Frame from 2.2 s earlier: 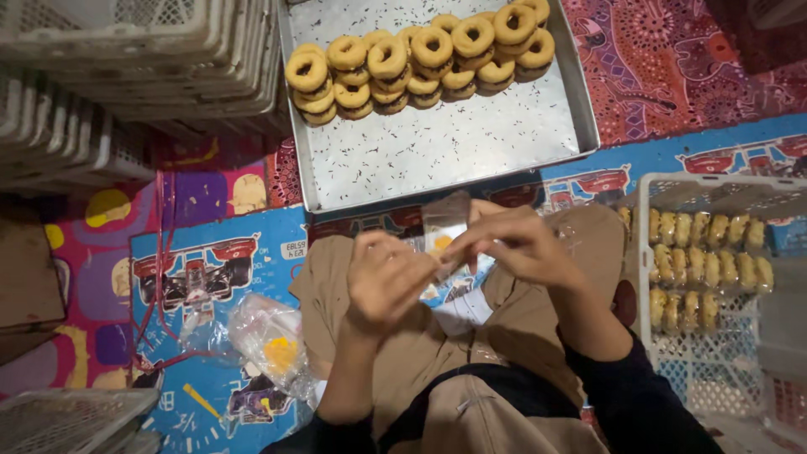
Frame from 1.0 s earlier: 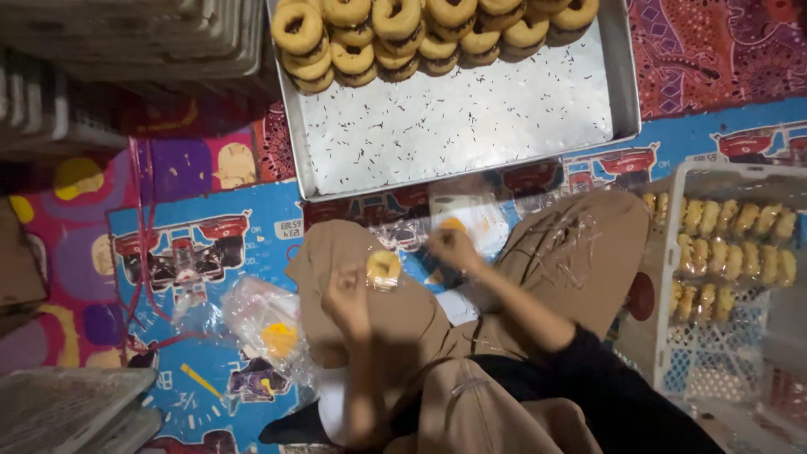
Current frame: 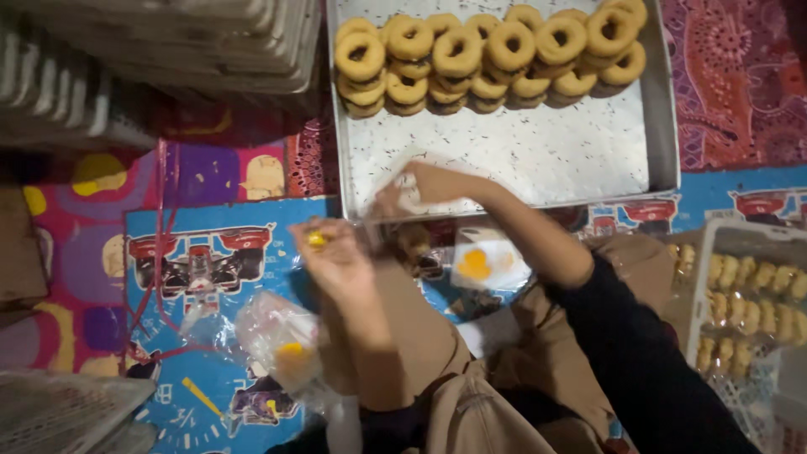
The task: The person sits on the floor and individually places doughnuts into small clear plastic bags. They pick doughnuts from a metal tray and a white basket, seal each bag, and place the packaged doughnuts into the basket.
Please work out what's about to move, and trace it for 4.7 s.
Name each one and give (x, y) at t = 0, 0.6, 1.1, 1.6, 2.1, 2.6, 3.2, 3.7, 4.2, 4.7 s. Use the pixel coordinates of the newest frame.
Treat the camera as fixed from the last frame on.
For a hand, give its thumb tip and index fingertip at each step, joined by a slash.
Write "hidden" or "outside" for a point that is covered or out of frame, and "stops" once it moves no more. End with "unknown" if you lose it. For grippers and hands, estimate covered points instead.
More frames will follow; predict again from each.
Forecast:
ring doughnut with chocolate sprinkles: (359, 55) (410, 226) (408, 252) (489, 328) (497, 357) (397, 284) (414, 253) (420, 245) stops
ring doughnut with chocolate sprinkles: (410, 38) (410, 38) (410, 38) (410, 38) (410, 38) (410, 38) (410, 38) (410, 38) (410, 38) (392, 44)
clear plastic bag with yellow logo: (334, 236) (340, 230) (415, 251) (514, 326) (490, 350) (398, 285) (414, 255) (420, 247) stops
clear plastic bag with yellow logo: hidden hidden hidden hidden (486, 261) (486, 261) (465, 269) (483, 252) (345, 210) (312, 216)
left hand: (283, 230)/(302, 221) (303, 227)/(315, 212) (419, 254)/(385, 207) (507, 323)/(496, 312) (473, 336)/(466, 336) (386, 277)/(377, 289) (399, 252)/(398, 254) (493, 256)/(490, 265) (300, 201)/(316, 198) (280, 211)/(293, 192)
right hand: (378, 205)/(366, 191) (417, 258)/(416, 196) (457, 254)/(458, 236) (553, 321)/(544, 311) (541, 264)/(543, 242) (421, 281)/(420, 291) (458, 242)/(460, 235) (496, 274)/(484, 266) (399, 177)/(379, 158) (387, 60)/(399, 19)

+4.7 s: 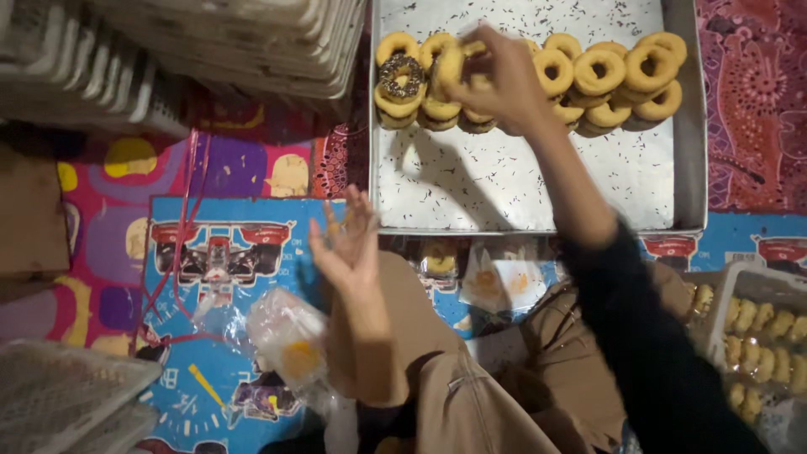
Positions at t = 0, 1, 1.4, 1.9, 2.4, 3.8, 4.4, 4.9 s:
ring doughnut with chocolate sprinkles: (439, 261) (439, 261) (439, 261) (439, 261) (439, 261) (466, 269) outside hidden
ring doughnut with chocolate sprinkles: (446, 72) (599, 446) (610, 435) (573, 404) (598, 428) (472, 266) outside hidden
clear plastic bag with yellow logo: (439, 265) (439, 265) (439, 265) (439, 265) (439, 265) (466, 269) outside hidden
clear plastic bag with yellow logo: (347, 233) (586, 416) (607, 415) (575, 400) (596, 427) (473, 266) outside hidden
left hand: (312, 222)/(325, 204) (557, 350)/(549, 339) (586, 409)/(584, 409) (554, 404)/(565, 401) (560, 424)/(564, 415) (458, 250)/(459, 255) (638, 361)/(643, 324) (558, 333)/(558, 329)
right hand: (439, 87)/(456, 47) (610, 369)/(604, 341) (601, 398)/(610, 371) (596, 395)/(588, 385) (551, 414)/(566, 405) (461, 257)/(481, 255) outside outside

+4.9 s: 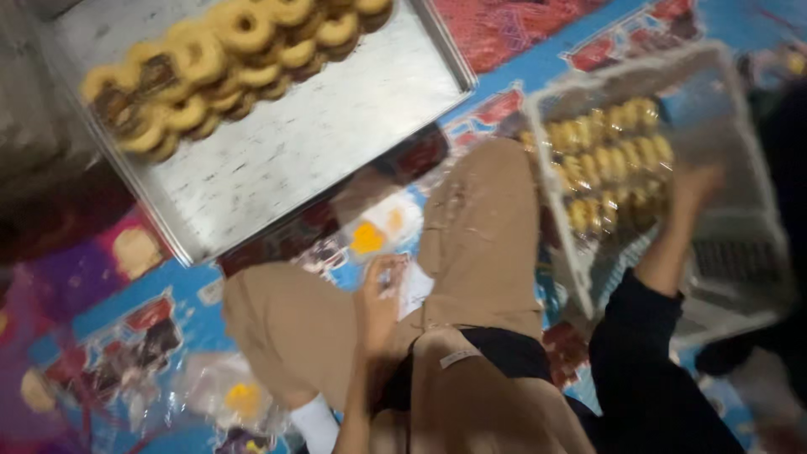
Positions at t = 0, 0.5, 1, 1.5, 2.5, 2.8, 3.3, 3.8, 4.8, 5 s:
ring doughnut with chocolate sprinkles: (195, 54) (195, 54) (195, 54) (195, 54) (211, 194) (260, 280) (263, 288) (256, 287) (311, 317) (274, 305)
clear plastic bag with yellow logo: (369, 230) (369, 230) (357, 251) (358, 242) (210, 273) (253, 277) (242, 277) (221, 282) (277, 306) (279, 297)
left hand: (400, 268)/(402, 264) (576, 376)/(564, 371) (372, 264)/(340, 249) (365, 248)/(375, 245) (156, 298)/(168, 277) (196, 293)/(207, 272) (182, 303)/(163, 287) (186, 309)/(133, 289) (247, 416)/(219, 277) (273, 343)/(258, 257)
right hand: (678, 142)/(703, 142) (593, 47)/(586, 47) (349, 246)/(348, 230) (384, 258)/(370, 255) (212, 222)/(190, 128) (269, 308)/(249, 270) (267, 319)/(251, 278) (251, 330)/(260, 287) (337, 327)/(324, 302) (322, 317)/(298, 295)

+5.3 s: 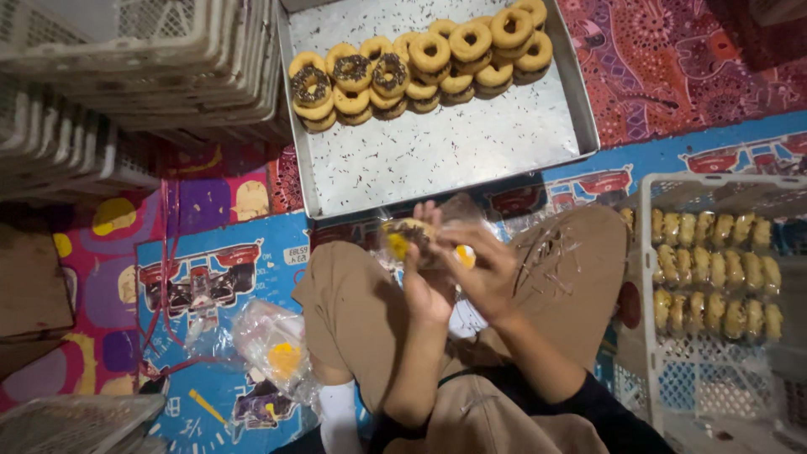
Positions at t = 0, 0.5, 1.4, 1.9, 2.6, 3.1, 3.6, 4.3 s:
ring doughnut with chocolate sprinkles: (415, 241) (452, 256) (374, 279) (395, 247) (409, 248) stops
ring doughnut with chocolate sprinkles: (430, 50) (430, 50) (430, 50) (430, 50) (430, 50) (428, 51) (395, 223) (441, 301)
clear plastic bag with yellow logo: (410, 241) (455, 256) (374, 273) (395, 250) (408, 248) stops
clear plastic bag with yellow logo: hidden hidden (455, 262) (451, 257) (503, 206) (335, 222) (377, 224) (441, 289)
left hand: (408, 249)/(412, 210) (452, 270)/(444, 266) (345, 250)/(348, 255) (378, 252)/(375, 252) (475, 262)/(442, 207) (307, 217)/(308, 212) (337, 212)/(343, 196) (409, 238)/(441, 229)
right hand: (438, 253)/(443, 228) (483, 250)/(473, 243) (393, 252)/(392, 254) (454, 243)/(459, 241) (458, 249)/(467, 199) (427, 66)/(444, 46) (409, 247)/(414, 206) (449, 278)/(441, 265)

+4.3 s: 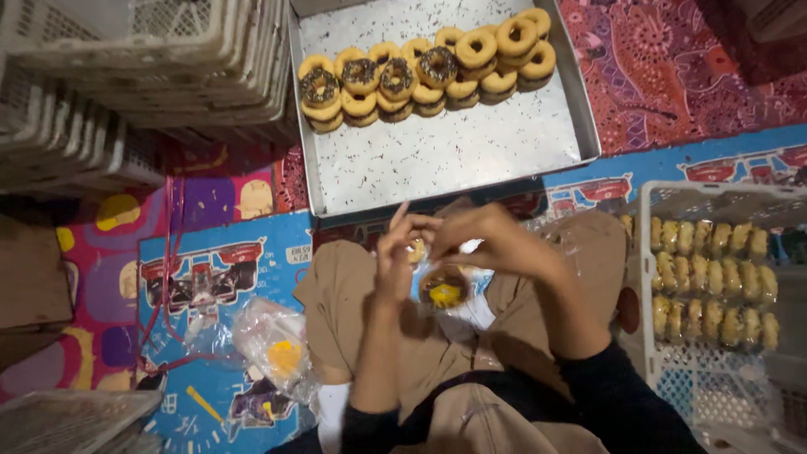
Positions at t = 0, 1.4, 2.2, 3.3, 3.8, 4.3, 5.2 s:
ring doughnut with chocolate sprinkles: (444, 289) (371, 294) (406, 250) stops
ring doughnut with chocolate sprinkles: (475, 48) (475, 48) (475, 48) (407, 189) (394, 220) (398, 243) (407, 301)
clear plastic bag with yellow logo: (444, 280) (371, 297) (406, 251) stops
clear plastic bag with yellow logo: hidden (457, 258) (461, 248) (369, 216) (398, 225) (427, 263) (402, 297)
left hand: (413, 231)/(444, 223) (352, 300)/(351, 306) (470, 255)/(475, 246) (339, 207)/(353, 192) (398, 229)/(374, 204) (388, 248)/(393, 227) (388, 303)/(385, 297)
right hand: (451, 269)/(444, 256) (408, 299)/(407, 307) (476, 271)/(470, 264) (429, 227)/(440, 184) (425, 221)/(425, 200) (439, 283)/(431, 272) (500, 244)/(505, 211)

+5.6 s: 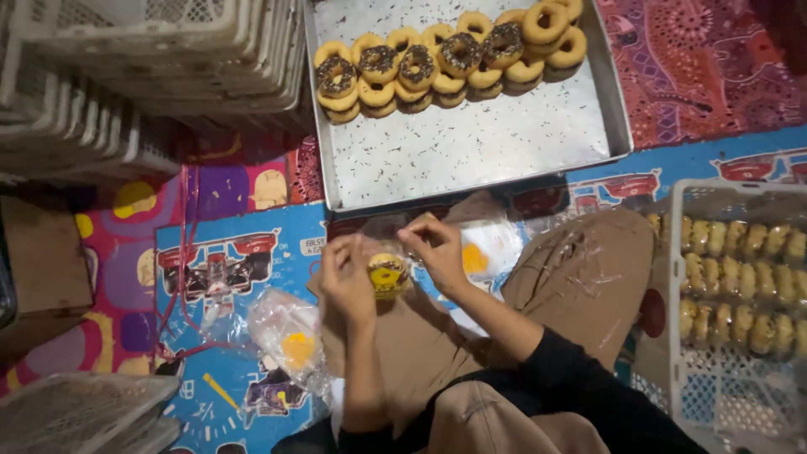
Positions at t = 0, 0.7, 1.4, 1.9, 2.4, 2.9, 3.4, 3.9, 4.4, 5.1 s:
ring doughnut with chocolate sprinkles: hidden hidden (422, 301) (752, 346) hidden hidden hidden hidden hidden hidden
ring doughnut with chocolate sprinkles: (386, 274) (415, 229) (409, 292) (732, 345) hidden hidden hidden hidden hidden hidden
ring doughnut with chocolate sprinkles: (545, 21) (545, 21) (545, 21) (545, 21) (545, 21) (545, 21) (545, 21) (545, 21) (538, 8) (471, 211)
clear plastic bag with yellow logo: hidden hidden (422, 301) (751, 346) hidden hidden hidden hidden hidden hidden
clear plastic bag with yellow logo: (385, 264) (414, 232) (408, 292) (732, 345) hidden hidden hidden hidden hidden hidden
clear plastic bag with yellow logo: (477, 250) (477, 250) (477, 250) (477, 250) (477, 250) (492, 242) (457, 242) (426, 204) (379, 200) (412, 211)
left hand: (361, 242)/(357, 242) (404, 231)/(382, 229) (414, 316)/(371, 270) (558, 309)/(550, 254) (504, 283)/(509, 260) (446, 280)/(447, 270) (456, 247)/(433, 229) (405, 166)/(411, 166) (350, 184)/(362, 173) (382, 218)/(376, 201)
right hand: (403, 235)/(406, 238) (416, 225)/(432, 225) (412, 334)/(405, 271) (709, 334)/(773, 343) (675, 325)/(699, 319) (521, 230)/(527, 206) (473, 246)/(474, 244) (487, 221)/(472, 187) (519, 32)/outside (469, 236)/(491, 195)

